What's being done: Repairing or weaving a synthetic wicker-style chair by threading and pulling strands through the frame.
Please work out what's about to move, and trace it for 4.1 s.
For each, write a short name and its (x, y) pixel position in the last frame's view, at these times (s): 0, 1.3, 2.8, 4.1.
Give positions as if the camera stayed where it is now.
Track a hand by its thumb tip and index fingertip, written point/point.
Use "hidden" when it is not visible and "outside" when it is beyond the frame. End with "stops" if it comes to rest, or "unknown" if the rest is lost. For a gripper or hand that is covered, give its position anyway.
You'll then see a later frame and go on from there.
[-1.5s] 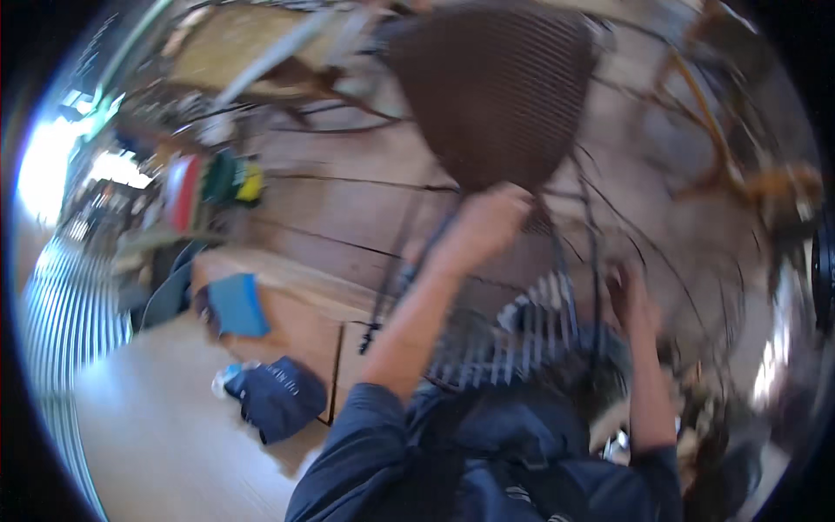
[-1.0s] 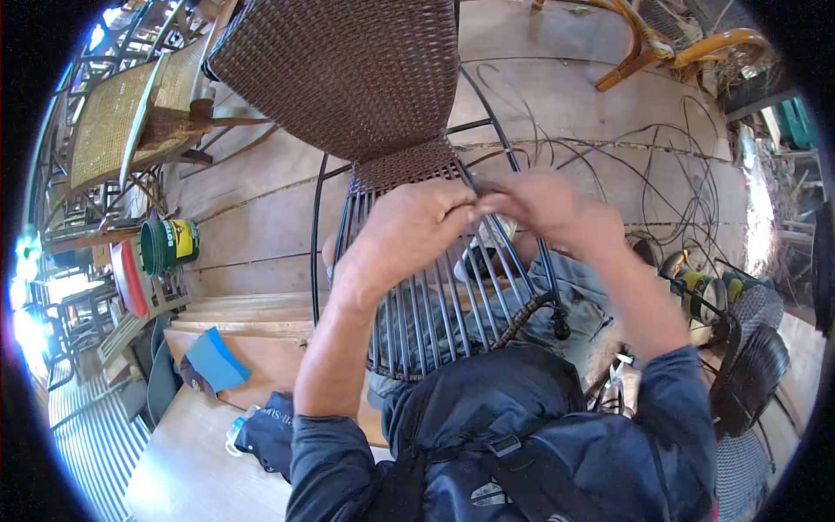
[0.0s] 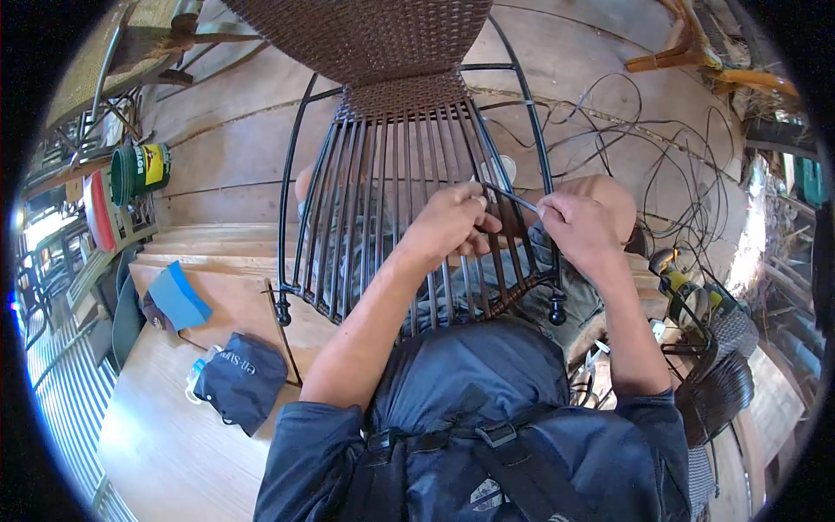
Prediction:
long brown synthetic wicker strand: (511, 197) (533, 227) (438, 209) (321, 208)
left hand: (483, 201)/(483, 195) (441, 231)/(423, 231) (322, 235)/(315, 235) (283, 195)/(281, 193)
right hand: (543, 207)/(542, 206) (645, 250)/(640, 244) (554, 223)/(563, 220) (354, 184)/(361, 175)

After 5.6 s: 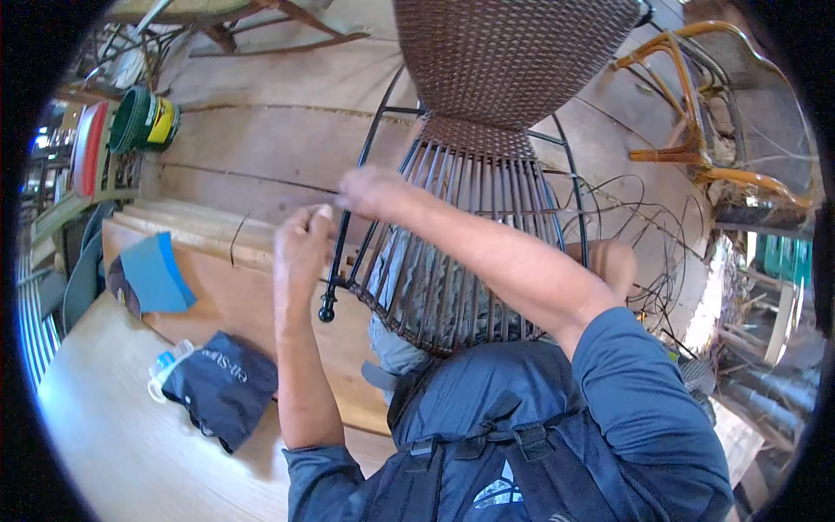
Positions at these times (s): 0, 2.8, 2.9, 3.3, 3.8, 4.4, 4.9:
long brown synthetic wicker strand: (331, 205) (281, 175) (309, 186) (432, 195) (387, 187) (364, 141) (375, 130)
left hand: (327, 204)/(333, 220) (50, 182)/(56, 166) (64, 176)/(70, 163) (362, 203)/(356, 192) (256, 182)/(262, 174) (317, 129)/(304, 137) (343, 154)/(326, 157)
right hand: (321, 194)/(331, 188) (383, 202)/(373, 174) (443, 211)/(438, 190) (532, 185)/(535, 196) (515, 169)/(526, 180) (528, 170)/(531, 190) (530, 167)/(534, 191)

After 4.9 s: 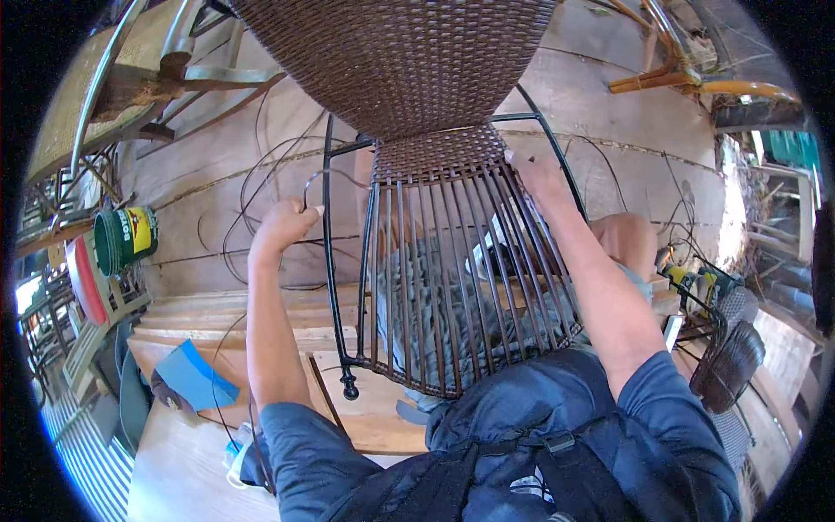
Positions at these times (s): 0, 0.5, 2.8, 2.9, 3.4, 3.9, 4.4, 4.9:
long brown synthetic wicker strand: (333, 172) (343, 191) (302, 202) stops
long brown synthetic wicker strand: (594, 146) (594, 146) (638, 196) (639, 199) (543, 262) (544, 228) (536, 248) (535, 254)
left hand: (310, 215)/(296, 222) (277, 162)/(302, 164) (319, 332)/(316, 315) (381, 305)/(376, 287) (545, 303)/(531, 306) (547, 262)/(542, 255) (554, 263)/(545, 271) (514, 266)/(494, 273)
right hand: (509, 156)/(523, 176) (511, 156)/(521, 177) (725, 177)/(727, 162) (705, 166)/(704, 148) (593, 262)/(590, 256) (598, 248)/(598, 251) (577, 255)/(576, 255) (631, 265)/(632, 262)

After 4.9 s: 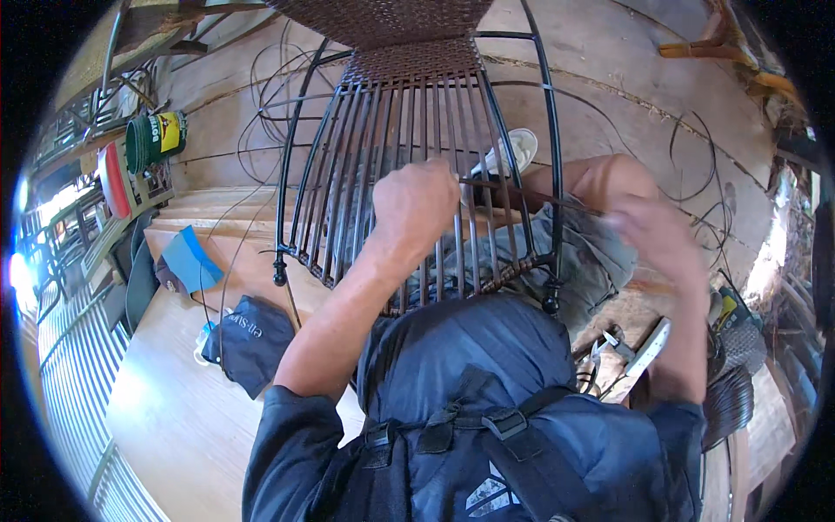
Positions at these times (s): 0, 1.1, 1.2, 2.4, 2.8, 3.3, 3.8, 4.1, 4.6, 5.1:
long brown synthetic wicker strand: (528, 193) (506, 209) (494, 206) (412, 201) (369, 196) (363, 211) (227, 258) (333, 183) (370, 139) (363, 168)
left hand: (463, 183)/(440, 186) (417, 220)/(401, 219) (414, 233)/(403, 232) (330, 226)/(321, 228) (314, 230)/(312, 227) (303, 207)/(300, 190) (242, 185)/(250, 175) (278, 141)/(275, 139) (206, 185)/(210, 174) (249, 213)/(244, 205)
right hand: (611, 223)/(616, 222) (613, 231)/(609, 225) (602, 228)/(601, 223) (566, 224)/(577, 219) (547, 225)/(561, 219) (514, 181)/(520, 165) (295, 207)/(301, 196) outside outside (504, 108)/(509, 115)

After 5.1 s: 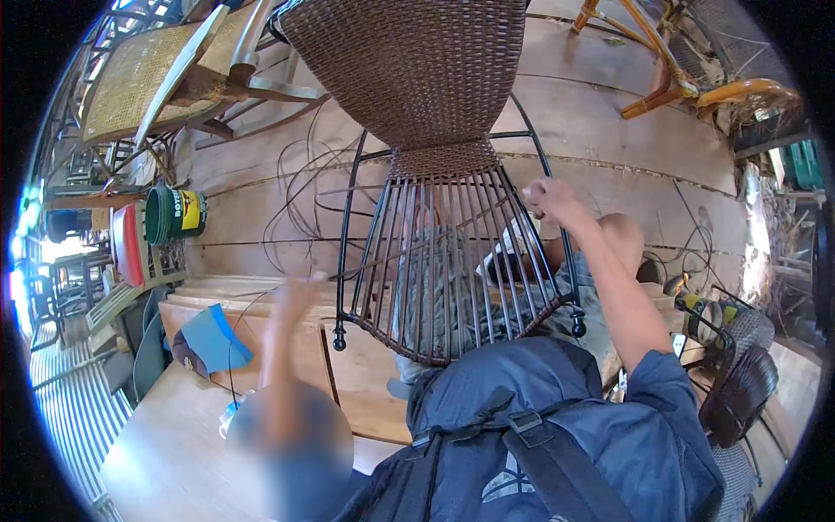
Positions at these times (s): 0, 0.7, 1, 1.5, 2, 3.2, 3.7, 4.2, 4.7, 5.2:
long brown synthetic wicker strand: (339, 191) (339, 191) (339, 191) (339, 191) (339, 191) (339, 191) (339, 191) (339, 191) (371, 188) (307, 209)
long brown synthetic wicker strand: (424, 247) (349, 201) (350, 209) (350, 209) (429, 190) (418, 194) (399, 187) (358, 185) (368, 188) (319, 242)
left hand: (293, 297)/(285, 290) (304, 198)/(298, 204) (298, 253)/(290, 255) (313, 321)/(323, 309) (372, 206)/(357, 191) (456, 226)/(446, 205) (452, 210)/(435, 185) (412, 206)/(405, 194) (361, 172)/(355, 183) (297, 296)/(300, 276)
right hand: (512, 197)/(515, 202) (500, 173)/(508, 188) (512, 182)/(514, 180) (551, 277)/(557, 252) (494, 185)/(500, 180) (485, 187)/(486, 179) (480, 185)/(484, 175) (451, 186)/(449, 180) (416, 190)/(417, 185) (541, 267)/(548, 248)

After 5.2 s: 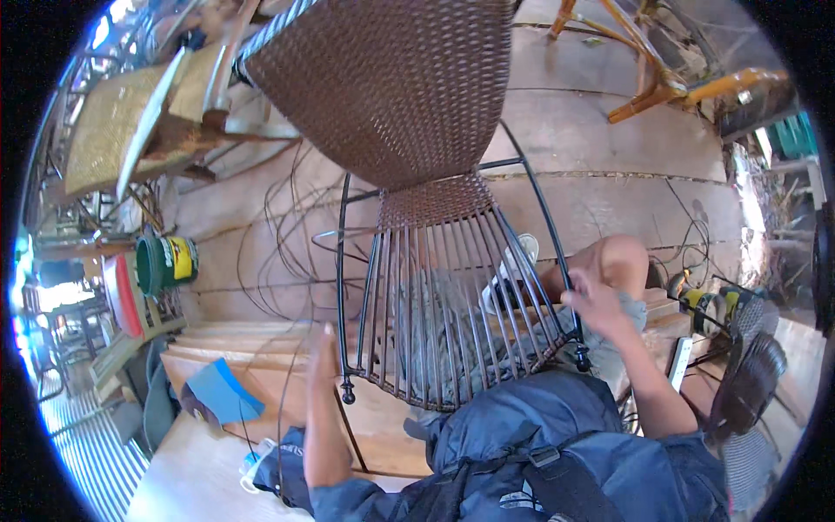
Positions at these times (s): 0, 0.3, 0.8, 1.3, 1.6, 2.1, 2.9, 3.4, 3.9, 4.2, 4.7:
brown wicker chair with black metal frame: (436, 202) (468, 189) (535, 105) (421, 84) (496, 62) (501, 85) (635, 89) (580, 29) (558, 59) stops
long brown synthetic wicker strand: (337, 231) (337, 231) (337, 231) (337, 231) (337, 231) (337, 231) (337, 231) (337, 231) (337, 231) (369, 108) (487, 36)
long brown synthetic wicker strand: (342, 251) (342, 251) (342, 251) (342, 251) (342, 251) (342, 251) (342, 251) (342, 251) (342, 251) (340, 132) outside
left hand: (321, 332)/(322, 312) (312, 339)/(336, 307) (462, 419)/(512, 295) (132, 254)/(149, 244) (139, 171)/(149, 167) (209, 118)/(189, 102) (167, 55)/(231, 82) outside (405, 57)/(412, 57) (332, 113)/(369, 95) (494, 59)/(470, 52)
right hand: (564, 298)/(570, 276) (608, 305)/(597, 258) unknown

